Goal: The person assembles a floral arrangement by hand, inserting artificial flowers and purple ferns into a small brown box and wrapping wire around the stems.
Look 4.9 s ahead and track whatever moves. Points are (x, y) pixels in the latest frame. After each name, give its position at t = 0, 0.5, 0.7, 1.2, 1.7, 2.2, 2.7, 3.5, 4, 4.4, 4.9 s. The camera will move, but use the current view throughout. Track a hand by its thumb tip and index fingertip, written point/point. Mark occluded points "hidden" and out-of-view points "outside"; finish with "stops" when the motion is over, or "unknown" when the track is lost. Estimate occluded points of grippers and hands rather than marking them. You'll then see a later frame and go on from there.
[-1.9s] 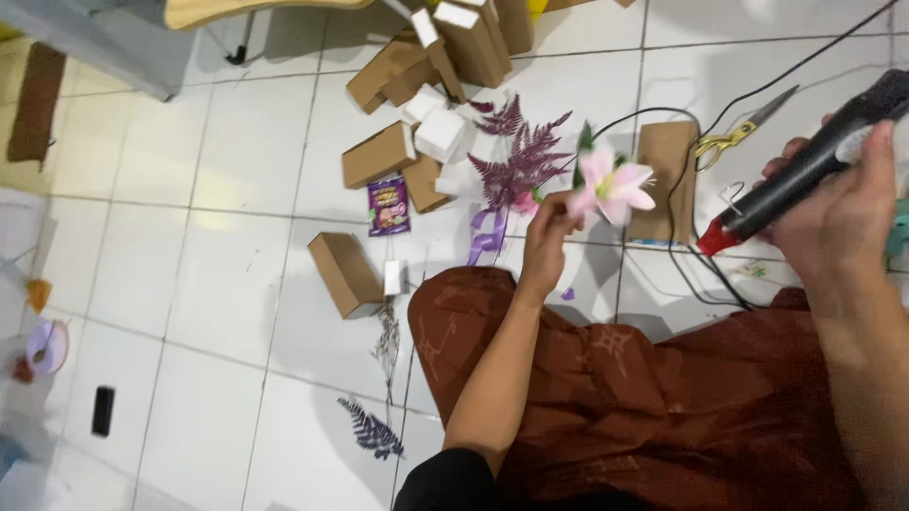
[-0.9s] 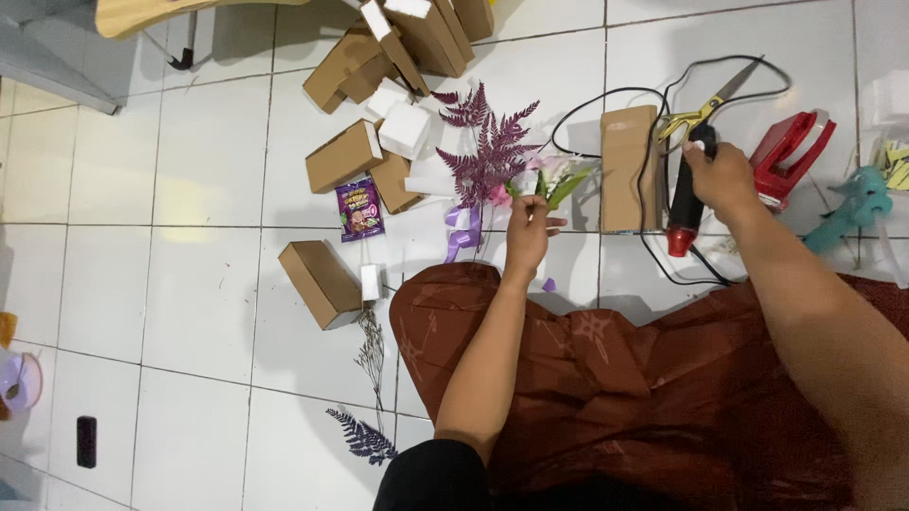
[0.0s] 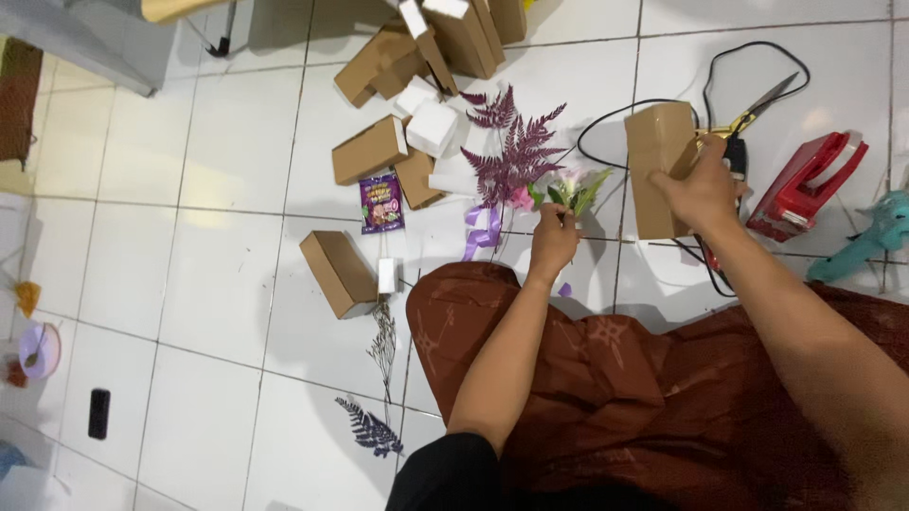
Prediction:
pale pink lily with green leaves: (571, 190) (527, 160) (524, 155) (596, 149) (822, 57) (718, 142) (651, 139) (678, 173) (685, 136) (677, 147) (710, 109)
brown cardboard box with foam insert: (662, 170) (628, 180) (616, 183) (624, 190) (639, 175) (626, 179) (628, 190) (626, 195) (635, 187) (631, 195) (633, 180)
left hand: (572, 214)/(568, 215) (543, 193)/(535, 184) (557, 183)/(529, 171) (603, 173)/(582, 160) (677, 202)/(610, 154) (635, 209)/(632, 147) (655, 193)/(650, 178) (643, 217)/(624, 183) (637, 196)/(634, 178) (636, 199)/(630, 181) (634, 196)/(636, 174)
right hand: (652, 175)/(707, 137) (613, 219)/(663, 156) (600, 223)/(645, 167) (646, 194)/(665, 139) (725, 120)/(729, 128) (676, 171)/(689, 156) (657, 182)/(671, 172) (654, 210)/(667, 216) (670, 169)/(675, 178) (665, 178)/(670, 192) (677, 145)/(676, 157)

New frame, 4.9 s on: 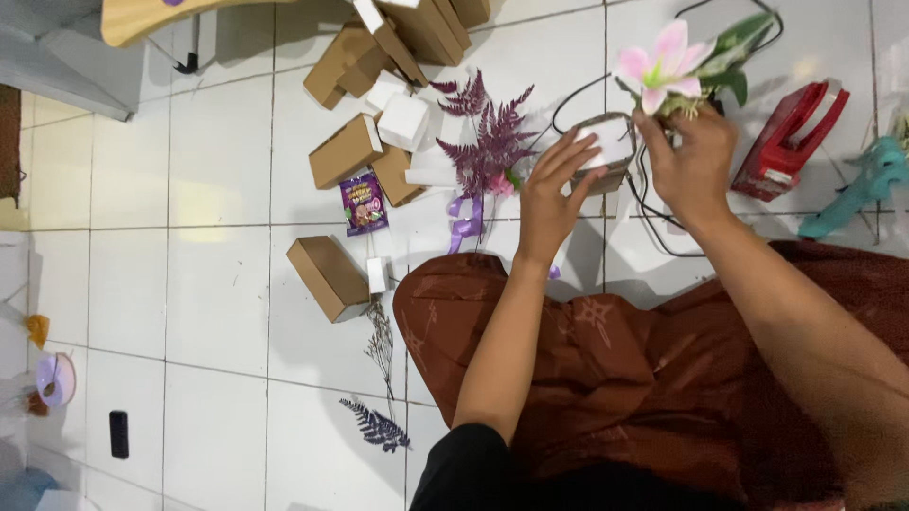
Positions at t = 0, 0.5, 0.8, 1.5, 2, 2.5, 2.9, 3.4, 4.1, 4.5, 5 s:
pale pink lily with green leaves: (665, 74) (641, 119) (645, 118) (630, 123) (620, 126) (634, 114) (627, 127) (634, 143) stops
brown cardboard box with foam insert: (604, 153) (603, 165) (600, 162) (595, 158) (589, 160) (594, 160) (599, 170) (586, 175) stops
pink artificial rose: (501, 183) (501, 183) (501, 183) (501, 183) (501, 183) (501, 183) (501, 183) (501, 183) (506, 184) (514, 227) (569, 232)
large purple fern sprig: (486, 148) (486, 148) (486, 148) (486, 148) (486, 148) (486, 148) (486, 148) (489, 156) (432, 199) stops
left hand: (604, 171)/(603, 148) (602, 170)/(600, 151) (590, 166)/(585, 136) (604, 168)/(597, 139) (607, 167)/(600, 146) (600, 167)/(596, 143) (596, 170)/(596, 140) (484, 193)/(486, 190) (501, 186)/(485, 163) (503, 226)/(494, 231) (556, 277)/(558, 245)
right hand: (643, 112)/(643, 125) (626, 143)/(630, 142) (720, 105)/(712, 100) (619, 142)/(632, 119) (624, 135)/(626, 143) (626, 132)/(630, 122) (644, 139)/(652, 139) (699, 161)/(709, 159) (618, 263)/(630, 262) (592, 263)/(582, 223) (586, 258)/(588, 264)

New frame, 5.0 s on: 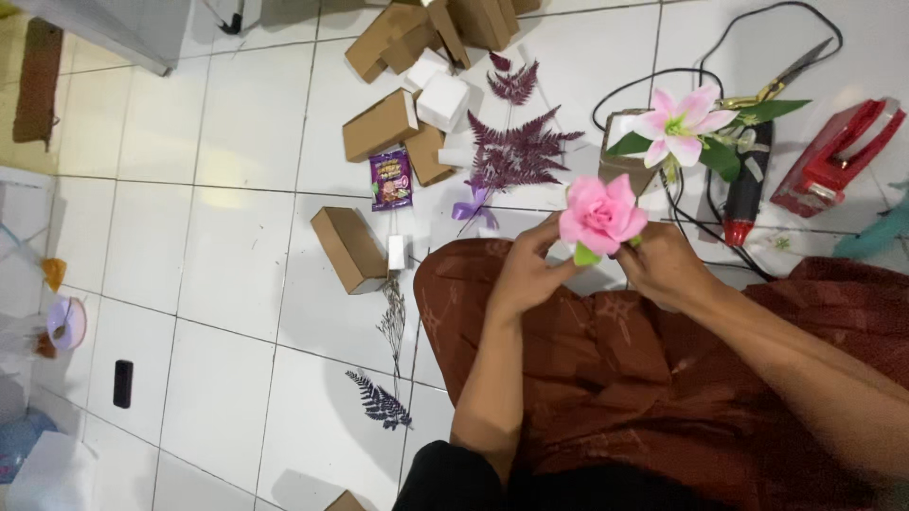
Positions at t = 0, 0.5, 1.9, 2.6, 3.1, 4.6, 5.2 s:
brown cardboard box with foam insert: (626, 156) (626, 156) (619, 192) (605, 209) (610, 199) (611, 206) (660, 170)
pink artificial rose: (601, 216) (560, 74) (538, 84) (533, 123) (552, 112) (575, 157) (637, 65)
left hand: (588, 253)/(593, 223) (584, 114)/(589, 107) (586, 143)/(586, 132) (554, 147)/(561, 146) (572, 146)/(570, 131) (588, 169)/(578, 164) (517, 154)/(515, 149)
right hand: (614, 245)/(615, 251) (654, 214)/(681, 191) (622, 198)/(642, 159) (612, 215)/(623, 180) (616, 214)/(635, 172) (618, 215)/(630, 164) (662, 156)/(679, 142)

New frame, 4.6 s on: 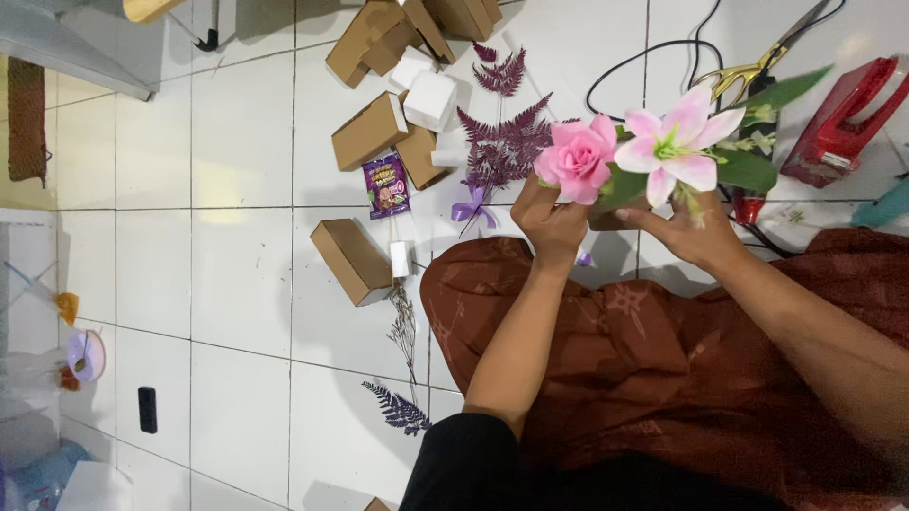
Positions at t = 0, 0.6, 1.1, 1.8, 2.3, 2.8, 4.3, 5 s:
brown cardboard box with foam insert: (619, 207) (664, 161) (656, 161) (658, 153) stops
pink artificial rose: (577, 159) (632, 60) stops
large purple fern sprig: (504, 148) (504, 148) (504, 148) (517, 152) (581, 169) (571, 125) (472, 162) (529, 159)
left hand: (591, 169)/(580, 165) (515, 155)/(512, 150) (485, 198)/(491, 192) (493, 187)/(489, 181) (523, 170)/(522, 171) (598, 181)/(601, 175) (533, 163)/(532, 163) (567, 174)/(563, 170)
right hand: (626, 213)/(635, 159) (667, 145)/(685, 127) (686, 130)/(711, 125) (670, 146)/(677, 142) (664, 152)/(664, 151) (625, 177)/(624, 171) (617, 189)/(622, 191) (593, 204)/(596, 209)

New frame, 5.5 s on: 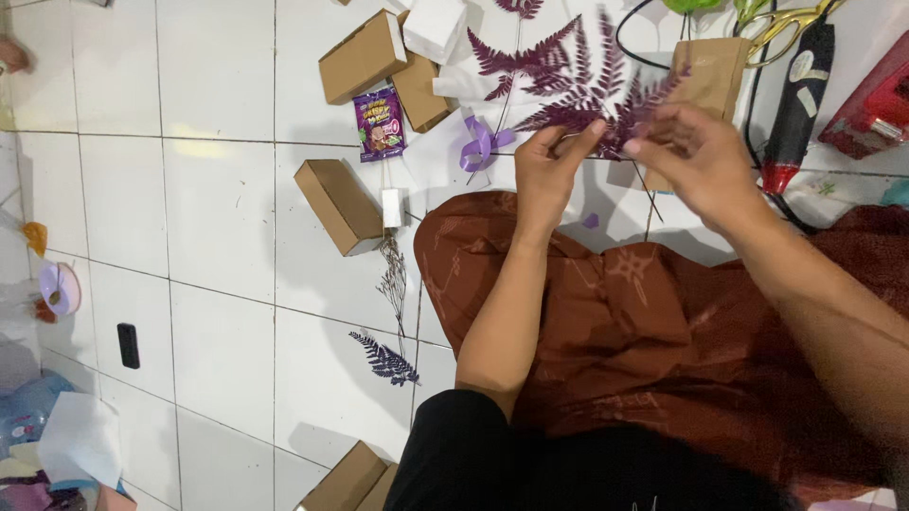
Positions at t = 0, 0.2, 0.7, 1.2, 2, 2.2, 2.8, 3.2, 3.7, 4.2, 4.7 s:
large purple fern sprig: (602, 97) (622, 96) (648, 71) (644, 86) (675, 80) (675, 76) (687, 74) (689, 76) (672, 85) (526, 52) (526, 52)
small purple fern piece: hidden hidden hidden hidden hidden hidden (611, 124) (609, 128) (537, 120) (494, 125) (610, 135)
left hand: (600, 126)/(595, 136) (616, 134)/(584, 165) (637, 147)/(629, 129) (628, 136)/(622, 151) (629, 137)/(616, 121) (639, 147)/(619, 121) (635, 144)/(612, 117) (633, 145)/(616, 116) (562, 128)/(549, 109) (505, 121)/(506, 113) (562, 131)/(562, 126)
right hand: (626, 147)/(635, 123) (639, 136)/(641, 126) (666, 114)/(671, 105) (655, 126)/(659, 116) (654, 123)/(663, 123) (657, 122)/(666, 124) (650, 132)/(660, 134) (651, 133)/(663, 137) (642, 133)/(648, 138) (578, 122)/(579, 100) (708, 128)/(707, 130)

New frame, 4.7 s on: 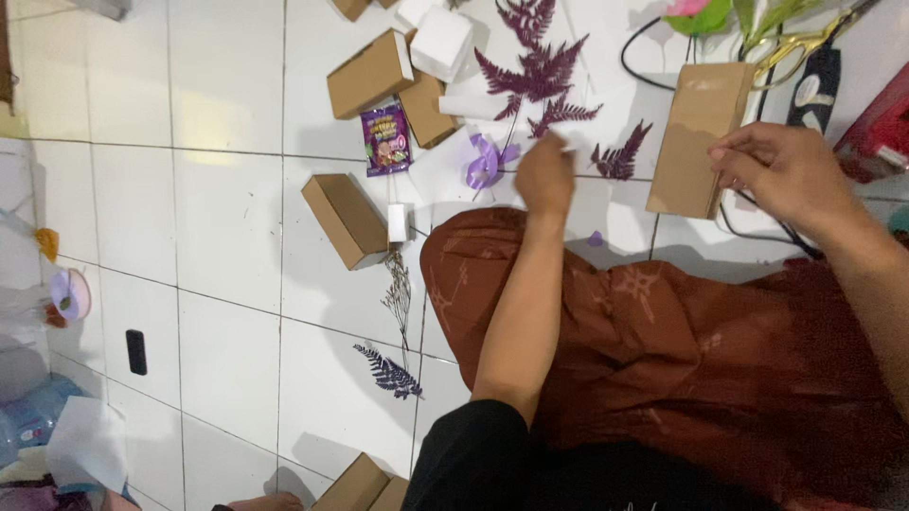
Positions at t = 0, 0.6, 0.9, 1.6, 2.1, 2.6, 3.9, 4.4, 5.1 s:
large purple fern sprig: (537, 74) (532, 69) (529, 56) (578, 96) (513, 134) (519, 108) (567, 48) (522, 54) (543, 53)
dark navy fern sprig: (389, 372) (389, 372) (389, 372) (389, 372) (389, 372) (389, 372) (580, 138) (583, 157) (622, 165)
left hand: (570, 152)/(570, 146) (514, 132)/(512, 134) (501, 138)/(506, 135) (535, 177)/(535, 168) (550, 189)/(542, 166) (400, 333)/(380, 322) (536, 99)/(529, 101) (561, 106)/(559, 105) (613, 118)/(603, 98)
right hand: (717, 155)/(716, 156) (700, 171)/(701, 169) (710, 172)/(708, 165) (683, 177)/(681, 168) (564, 192)/(556, 192) (577, 154)/(603, 179) (588, 163)/(579, 180) (610, 106)/(594, 108) outside

